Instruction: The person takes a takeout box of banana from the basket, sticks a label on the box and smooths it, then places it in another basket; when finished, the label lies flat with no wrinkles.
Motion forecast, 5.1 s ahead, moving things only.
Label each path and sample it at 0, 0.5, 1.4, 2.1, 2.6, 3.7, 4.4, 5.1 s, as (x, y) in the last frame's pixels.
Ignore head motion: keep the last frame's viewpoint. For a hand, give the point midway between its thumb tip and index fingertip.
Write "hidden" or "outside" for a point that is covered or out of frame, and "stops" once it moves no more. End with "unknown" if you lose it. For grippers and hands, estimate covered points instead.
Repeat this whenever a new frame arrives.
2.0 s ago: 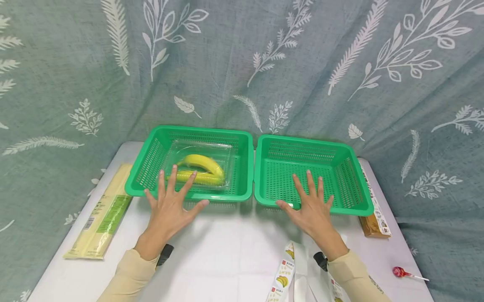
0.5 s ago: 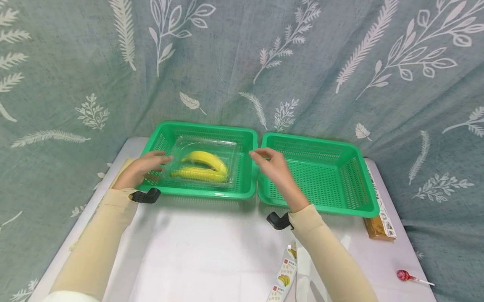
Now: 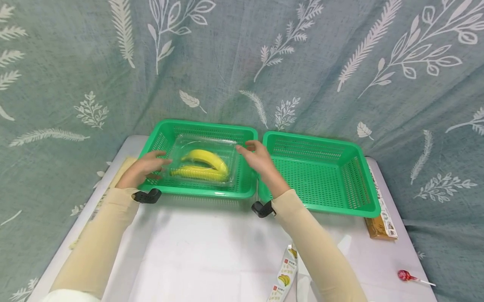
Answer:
clear plastic takeout box of bananas: (202, 161) (202, 161) (202, 162) (201, 156) (211, 156) (227, 195) (234, 232) (237, 240)
left hand: (159, 155) (161, 160) (161, 160) (159, 155) (166, 152) (178, 178) (185, 211) (191, 223)
right hand: (232, 144) (225, 148) (223, 159) (223, 155) (235, 154) (262, 195) (268, 230) (266, 238)

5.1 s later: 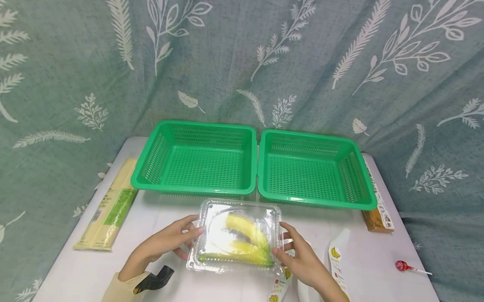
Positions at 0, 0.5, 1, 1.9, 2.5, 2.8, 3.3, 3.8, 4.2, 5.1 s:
long white backing strip of banana labels: (337, 271) (337, 271) (337, 271) (337, 271) (337, 271) (337, 271) (350, 273) (347, 270) (345, 259) (316, 238)
banana label sticker: (336, 260) (336, 260) (336, 260) (336, 260) (336, 260) (336, 260) (350, 259) hidden hidden hidden
left hand: (193, 221) (197, 218) (197, 215) (198, 214) (196, 214) (195, 213) (196, 213) (195, 213) (191, 213) (275, 231)
right hand: (266, 233) (266, 229) (266, 226) (288, 225) (318, 244) (330, 253) (334, 272) (340, 268) (334, 244) (307, 229)

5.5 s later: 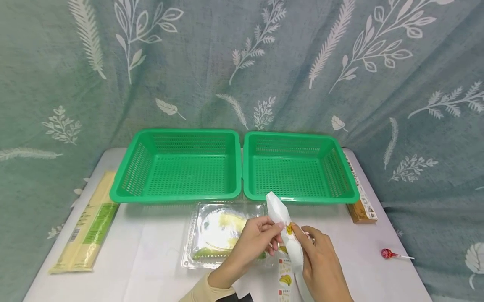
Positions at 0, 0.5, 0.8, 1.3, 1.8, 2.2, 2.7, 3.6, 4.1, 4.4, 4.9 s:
long white backing strip of banana labels: (295, 250) (294, 254) (296, 255) (298, 256) (297, 259) (299, 260) stops
banana label sticker: (290, 230) hidden hidden hidden hidden (301, 233) (307, 237) (309, 240) (309, 245) (310, 244) (313, 242)
left hand: (275, 229) (279, 232) (280, 231) (282, 231) (282, 230) (282, 229) (283, 228) (282, 224) (278, 221) (277, 219) (276, 217)
right hand: (286, 235) (281, 234) (283, 231) (285, 230) (287, 231) (291, 231) (296, 234) (300, 238) (300, 241) (301, 241) (305, 243)

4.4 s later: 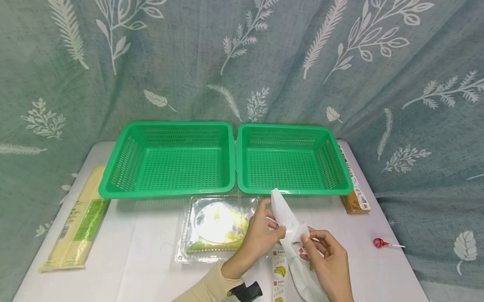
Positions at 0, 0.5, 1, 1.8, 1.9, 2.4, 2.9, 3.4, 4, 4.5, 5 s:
long white backing strip of banana labels: (293, 257) (293, 256) (296, 256) (304, 256) (303, 255) (304, 254) (304, 268) (295, 274) (310, 262) stops
banana label sticker: (303, 239) (307, 237) (312, 237) (313, 237) (313, 237) (311, 236) (305, 236) (291, 236) (269, 232) (250, 229) (246, 239)
left hand: (271, 213) (270, 211) (271, 211) (277, 209) (279, 210) (286, 213) (294, 234) (284, 235) (257, 224) (239, 222) (236, 225)
right hand: (294, 235) (299, 236) (303, 236) (306, 237) (305, 237) (303, 235) (298, 234) (282, 235) (266, 235) (258, 226) (241, 228)

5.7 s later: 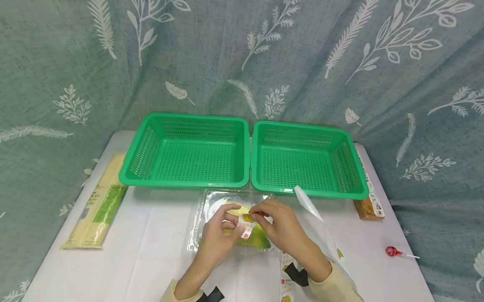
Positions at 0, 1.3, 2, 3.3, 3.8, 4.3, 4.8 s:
banana label sticker: (246, 226) (240, 218) stops
left hand: (234, 218) (221, 208) (224, 208) (226, 208) (232, 217) (233, 225) (233, 228)
right hand: (241, 216) (232, 207) stops

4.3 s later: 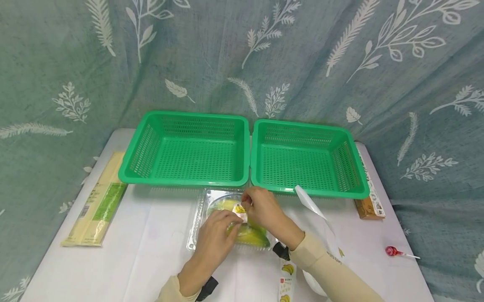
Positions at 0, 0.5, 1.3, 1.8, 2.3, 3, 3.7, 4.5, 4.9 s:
left hand: (232, 224) (232, 227) (236, 230) (232, 224) (232, 223) (230, 234) (230, 236) (194, 212) (188, 209)
right hand: (234, 203) (233, 205) (233, 203) (233, 212) (232, 220) (231, 238) (235, 242) (260, 218) (266, 213)

